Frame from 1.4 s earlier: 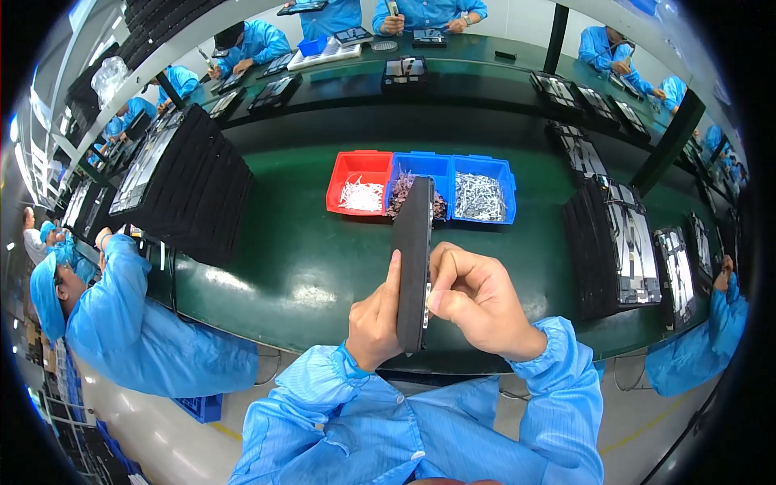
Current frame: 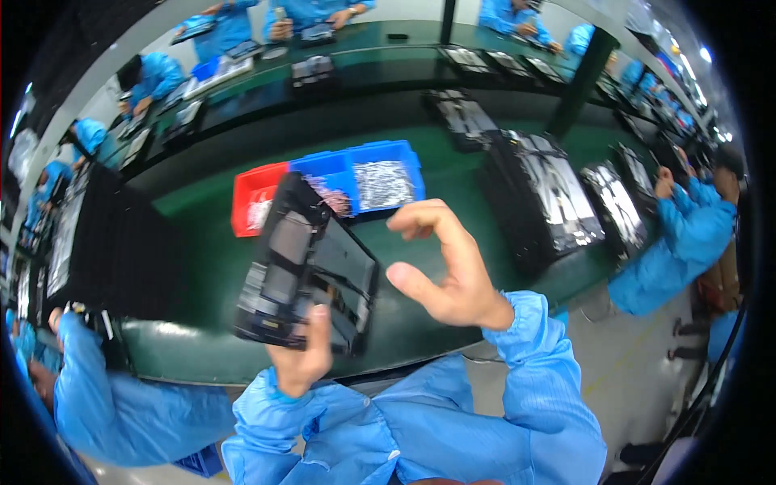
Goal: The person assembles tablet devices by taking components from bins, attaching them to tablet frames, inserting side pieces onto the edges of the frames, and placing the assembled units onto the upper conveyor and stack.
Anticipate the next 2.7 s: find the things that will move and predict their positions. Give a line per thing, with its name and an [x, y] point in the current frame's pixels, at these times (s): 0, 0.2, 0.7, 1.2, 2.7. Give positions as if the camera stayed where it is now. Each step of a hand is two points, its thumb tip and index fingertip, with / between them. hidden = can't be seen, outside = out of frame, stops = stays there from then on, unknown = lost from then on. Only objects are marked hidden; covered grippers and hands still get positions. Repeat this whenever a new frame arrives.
black tablet frame with exposed silver internals: [307, 269] [381, 285] [576, 182] [564, 184] [564, 184]
black tablet frame with exposed silver internals: [464, 118] [464, 118] [464, 118] [464, 118] [404, 97]
left hand: [321, 309]/[312, 288] [355, 295]/[357, 277] [378, 291]/[373, 278] [362, 289]/[362, 281] [292, 235]/[289, 225]
right hand: [388, 282]/[398, 229] [445, 284]/[434, 247] [605, 184]/[598, 180] [601, 185]/[604, 180] [450, 107]/[446, 107]

